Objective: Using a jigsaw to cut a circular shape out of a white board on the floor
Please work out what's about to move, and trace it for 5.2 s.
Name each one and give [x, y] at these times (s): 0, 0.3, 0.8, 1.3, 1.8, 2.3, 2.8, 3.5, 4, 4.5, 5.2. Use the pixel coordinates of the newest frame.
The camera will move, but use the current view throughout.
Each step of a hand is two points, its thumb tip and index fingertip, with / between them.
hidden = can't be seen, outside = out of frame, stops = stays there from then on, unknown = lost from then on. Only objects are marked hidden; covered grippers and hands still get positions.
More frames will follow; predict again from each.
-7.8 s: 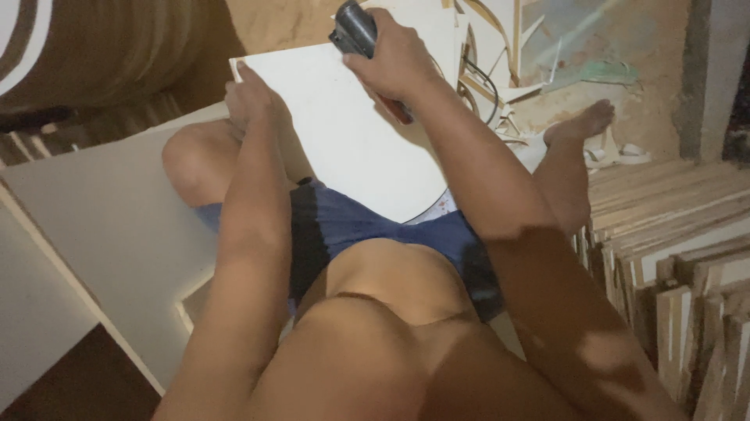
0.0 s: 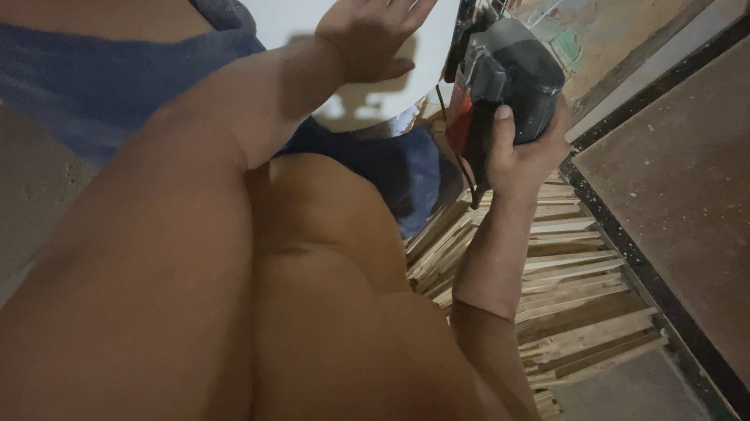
black and red jigsaw: [506, 94] [510, 86] [515, 75] [523, 60] [531, 45] [535, 37] [540, 31] [537, 25] [532, 17] outside outside
white board: hidden [350, 54] [347, 48] [340, 35] [325, 2] outside outside [312, 3] [319, 14] [353, 11] [344, 5]
right hand: [509, 110]/[547, 85] [512, 105]/[554, 79] [518, 97]/[561, 70] [526, 84]/[572, 49] [529, 74]/[577, 35] [536, 55]/[583, 10] [543, 46]/outside [551, 24]/outside [552, 16]/outside outside outside

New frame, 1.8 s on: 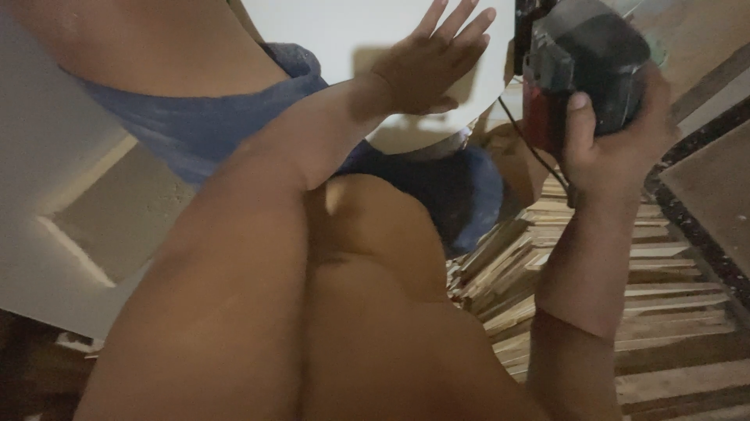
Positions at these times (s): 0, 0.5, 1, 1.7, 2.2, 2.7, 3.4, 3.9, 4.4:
black and red jigsaw: [582, 70] [586, 63] [592, 57] [591, 48] [586, 40] [605, 16] [608, 3] outside outside
white board: [381, 41] [365, 35] [368, 38] [370, 42] [376, 51] [407, 46] [399, 41] stops
right hand: [581, 99]/[634, 57] [587, 80]/[639, 34] [595, 71]/[647, 17] [606, 46]/[622, 16] [608, 38]/[636, 12] [608, 15]/outside outside outside outside

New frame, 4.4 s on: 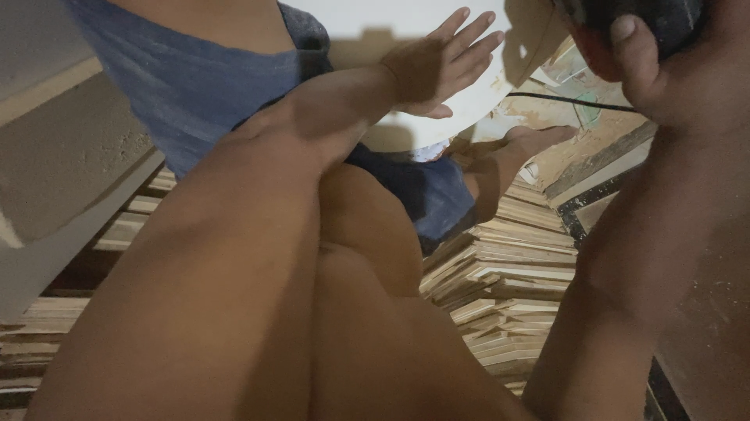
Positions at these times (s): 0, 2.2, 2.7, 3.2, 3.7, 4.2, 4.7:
black and red jigsaw: [630, 26] hidden hidden outside outside outside outside
white board: [401, 29] [415, 38] [416, 28] outside outside outside outside
left hand: [446, 114]/[489, 54] [453, 116]/[495, 57] [454, 115]/[494, 58] [432, 133]/[481, 83] [424, 138]/[467, 92] [418, 128]/[436, 93] [429, 109]/[456, 79]

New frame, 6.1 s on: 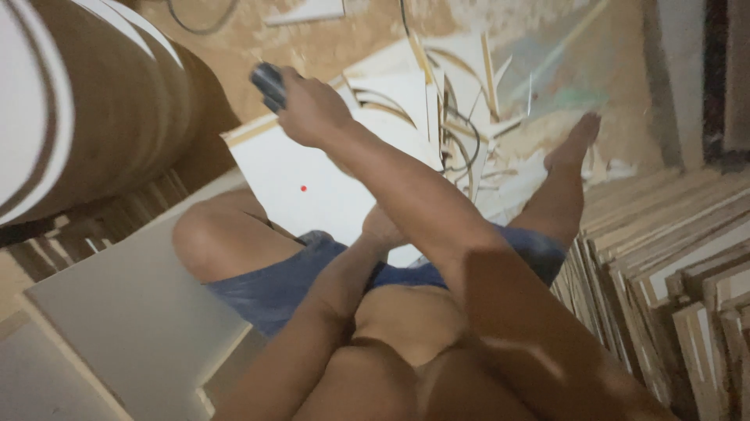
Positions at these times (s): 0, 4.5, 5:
black and red jigsaw: [279, 91] [462, 203] [458, 195]
right hand: [292, 112]/[282, 76] [468, 211]/[489, 186] [464, 204]/[482, 180]

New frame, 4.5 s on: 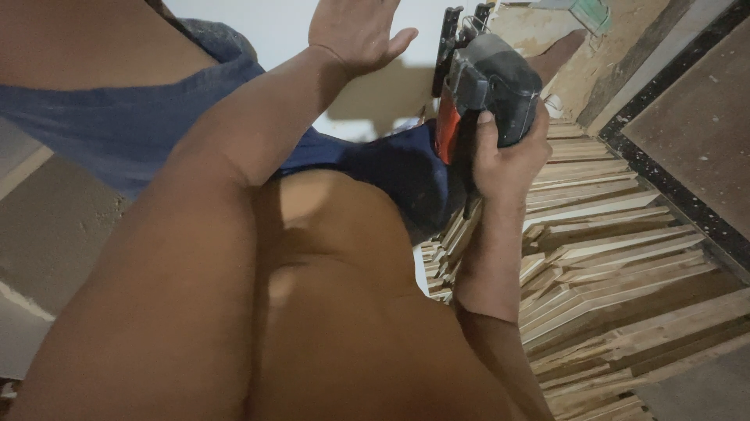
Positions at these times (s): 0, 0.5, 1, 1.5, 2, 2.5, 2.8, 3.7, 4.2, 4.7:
black and red jigsaw: [486, 96] [492, 85] [496, 73] [501, 60] [504, 51] [509, 39] [510, 28] outside outside outside
white board: hidden hidden hidden [301, 28] [304, 32] [305, 29] [304, 27] [330, 40] stops
right hand: [490, 114]/[530, 93] [495, 104]/[533, 82] [500, 94]/[539, 70] [504, 82]/[543, 55] [508, 72]/[553, 37] [511, 61]/[554, 26] [514, 51]/[558, 9] [516, 20]/outside [517, 4]/outside outside

